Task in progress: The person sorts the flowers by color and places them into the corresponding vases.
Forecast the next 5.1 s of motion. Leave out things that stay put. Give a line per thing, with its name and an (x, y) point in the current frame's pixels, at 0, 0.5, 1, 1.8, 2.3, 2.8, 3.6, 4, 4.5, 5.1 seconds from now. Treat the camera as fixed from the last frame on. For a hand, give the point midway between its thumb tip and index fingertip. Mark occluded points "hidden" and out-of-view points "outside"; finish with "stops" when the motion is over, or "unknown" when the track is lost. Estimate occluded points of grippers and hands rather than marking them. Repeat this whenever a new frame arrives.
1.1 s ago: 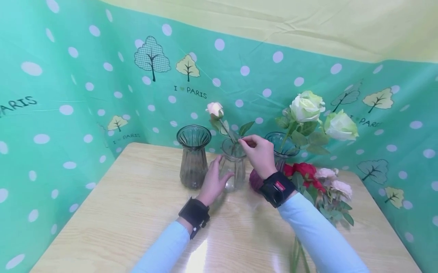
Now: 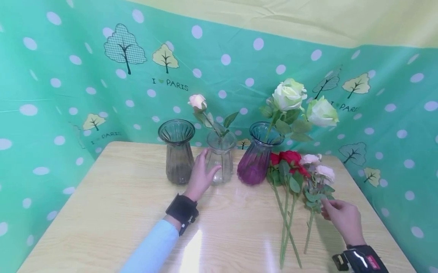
pink multi-bloom flower stem: (316, 194) (316, 194) (318, 194) (318, 192) (315, 191) (322, 190) (340, 169) (323, 158) (300, 143) (271, 132)
right hand: (323, 203) (317, 215) (318, 208) (316, 200) (310, 198) (308, 192) (307, 158) (285, 146) (261, 141) (239, 138)

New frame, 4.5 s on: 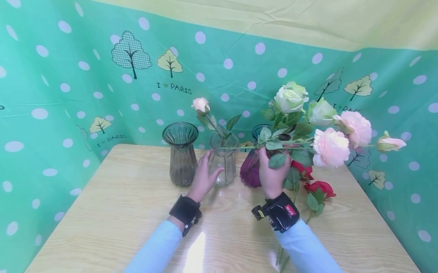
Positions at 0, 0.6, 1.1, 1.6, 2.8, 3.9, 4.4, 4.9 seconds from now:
pink multi-bloom flower stem: (301, 144) (273, 134) (272, 144) (268, 140) (241, 126) (226, 119) stops
right hand: (263, 143) (241, 140) (240, 152) (250, 143) (231, 140) (220, 133) (229, 134) (259, 140)

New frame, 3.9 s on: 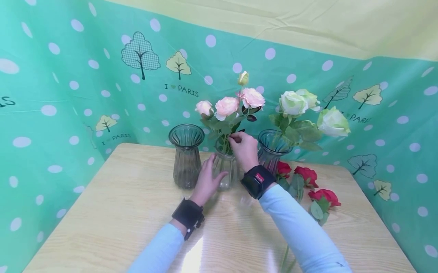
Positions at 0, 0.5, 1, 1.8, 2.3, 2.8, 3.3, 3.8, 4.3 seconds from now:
red rose: (319, 212) (319, 212) (319, 212) (319, 212) (319, 212) (320, 216) (320, 216) (342, 212) (362, 207)
left hand: (218, 162) (218, 163) (217, 163) (191, 166) (173, 159) (179, 157) stops
right hand: (227, 137) (236, 138) (267, 145) (326, 198) (319, 234) (316, 226) (312, 225) (329, 213) (344, 204)

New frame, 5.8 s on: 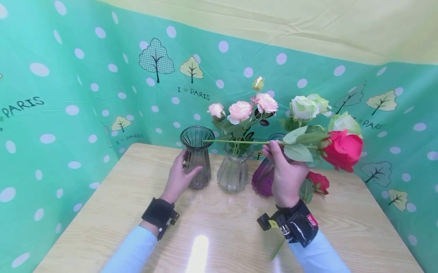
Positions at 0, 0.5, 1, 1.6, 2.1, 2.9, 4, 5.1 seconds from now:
red rose: (294, 143) (269, 136) (246, 126) (228, 128) (220, 128) (215, 132) stops
red rose: (308, 191) (308, 191) (308, 191) (308, 191) (308, 191) (308, 191) (308, 191) (319, 199)
right hand: (273, 139) (249, 132) (226, 130) (210, 136) (205, 140) (220, 147) (315, 205) (304, 209)

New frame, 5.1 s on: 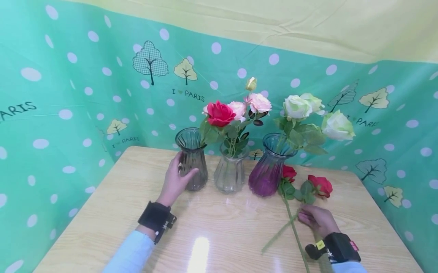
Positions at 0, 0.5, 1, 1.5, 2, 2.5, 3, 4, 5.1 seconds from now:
red rose: (307, 196) (309, 197) (320, 190) (322, 173) (305, 153) (293, 149) (268, 143) (229, 130) (216, 134)
right hand: (300, 208) (307, 206) (310, 196) (309, 174) (288, 153) (277, 149) (250, 143) (215, 135) (201, 142)

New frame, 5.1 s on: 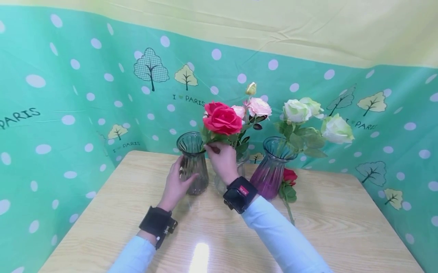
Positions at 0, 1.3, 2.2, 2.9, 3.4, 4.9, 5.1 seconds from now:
red rose: (287, 193) (287, 193) (287, 193) (287, 193) (287, 192) (308, 183) (312, 179)
right hand: (202, 146) (244, 179) (295, 202) (287, 202) (285, 201) (298, 185) (300, 181)

